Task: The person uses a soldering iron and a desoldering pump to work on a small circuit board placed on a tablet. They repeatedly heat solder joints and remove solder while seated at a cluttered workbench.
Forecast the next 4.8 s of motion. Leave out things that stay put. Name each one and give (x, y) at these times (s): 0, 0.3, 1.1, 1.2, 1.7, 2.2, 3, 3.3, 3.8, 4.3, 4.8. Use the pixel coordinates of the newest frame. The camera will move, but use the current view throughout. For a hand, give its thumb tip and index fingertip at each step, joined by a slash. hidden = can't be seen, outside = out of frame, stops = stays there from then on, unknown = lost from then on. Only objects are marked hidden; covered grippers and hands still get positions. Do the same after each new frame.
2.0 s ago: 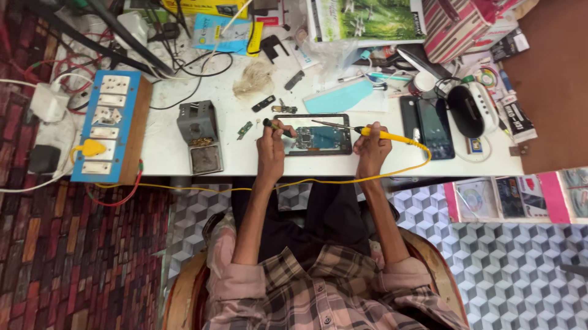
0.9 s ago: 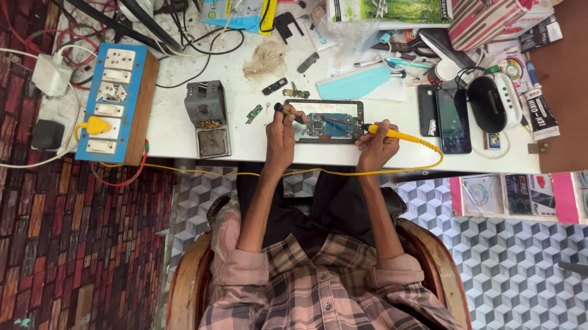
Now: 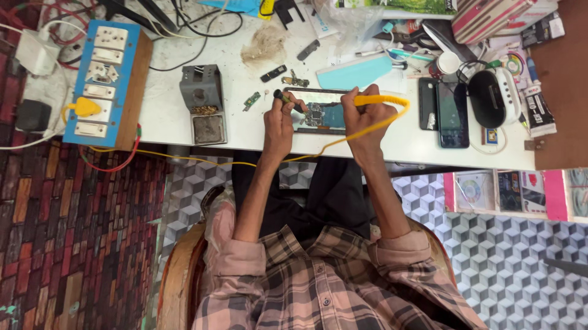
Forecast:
yellow soldering iron: (365, 100) (359, 81) (390, 116) (395, 119) (390, 125) (398, 130) (387, 118) (388, 121) (384, 121) (389, 122) (392, 117)
right hand: (353, 89)/(359, 105) (349, 70)/(359, 83) (402, 111)/(386, 111) (407, 116)/(391, 113) (405, 119)/(386, 123) (418, 121)/(395, 128) (401, 104)/(385, 117) (403, 109)/(386, 119) (397, 109)/(381, 116) (402, 110)/(385, 118) (407, 107)/(386, 113)

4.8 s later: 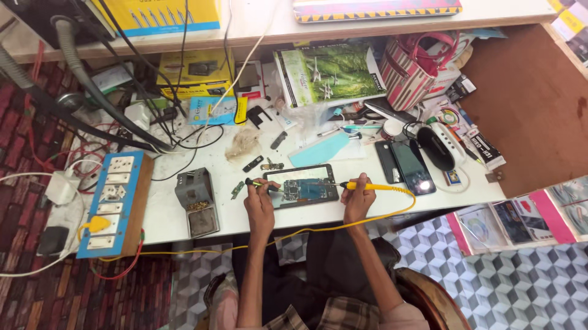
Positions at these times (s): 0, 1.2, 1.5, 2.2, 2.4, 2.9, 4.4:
right hand: (365, 175)/(352, 183) (363, 175)/(350, 181) (361, 175)/(350, 181) (363, 178)/(358, 177) (363, 178)/(361, 178) (362, 177)/(360, 174) (347, 180)/(346, 191)

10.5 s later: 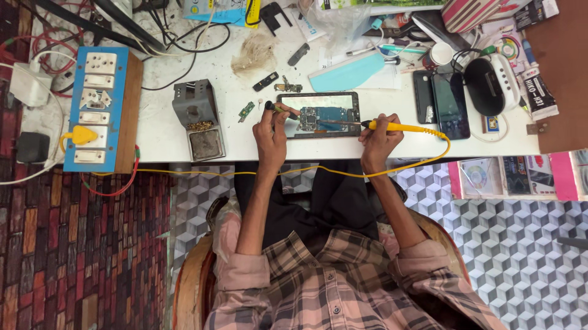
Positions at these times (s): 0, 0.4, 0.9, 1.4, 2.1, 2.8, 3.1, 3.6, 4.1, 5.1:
yellow soldering iron: (379, 126) (380, 126) (377, 129) (372, 128) (381, 116) (380, 115) (378, 116) (363, 97) (359, 72) (362, 85)
right hand: (384, 114)/(380, 126) (383, 115)/(379, 127) (379, 117)/(380, 131) (368, 116)/(374, 132) (386, 103)/(383, 114) (386, 103)/(381, 116) (382, 104)/(379, 116) (346, 93)/(352, 102) (348, 68)/(366, 83) (349, 83)/(365, 79)

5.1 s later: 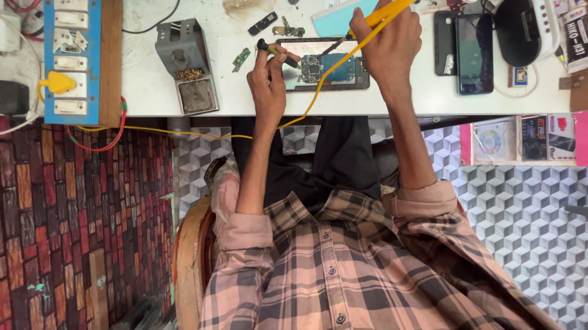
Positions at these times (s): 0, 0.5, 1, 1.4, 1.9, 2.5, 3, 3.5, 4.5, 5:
yellow soldering iron: (372, 20) (394, 50) (400, 74) (399, 71) (388, 71) (387, 68) (387, 69) (388, 71) (379, 43) (377, 64)
right hand: (357, 17)/(377, 13) (388, 35)/(390, 45) (417, 60)/(399, 71) (414, 57)/(398, 67) (403, 57)/(386, 67) (402, 55)/(384, 62) (403, 56)/(385, 64) (403, 57)/(385, 64) (372, 26)/(370, 46) (376, 46)/(371, 66)

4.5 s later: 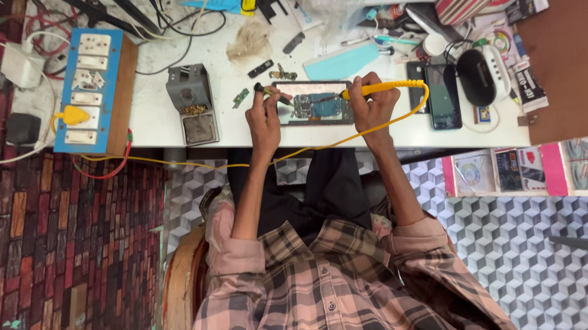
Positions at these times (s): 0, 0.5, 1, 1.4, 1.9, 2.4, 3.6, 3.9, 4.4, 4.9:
yellow soldering iron: (361, 91) (361, 107) (374, 105) (372, 105) (370, 104) stops
right hand: (354, 78)/(354, 93) (359, 93)/(356, 109) (386, 94)/(372, 102) (385, 94)/(371, 102) (380, 94)/(367, 100) (381, 95)/(366, 100) (375, 97)/(364, 104) stops

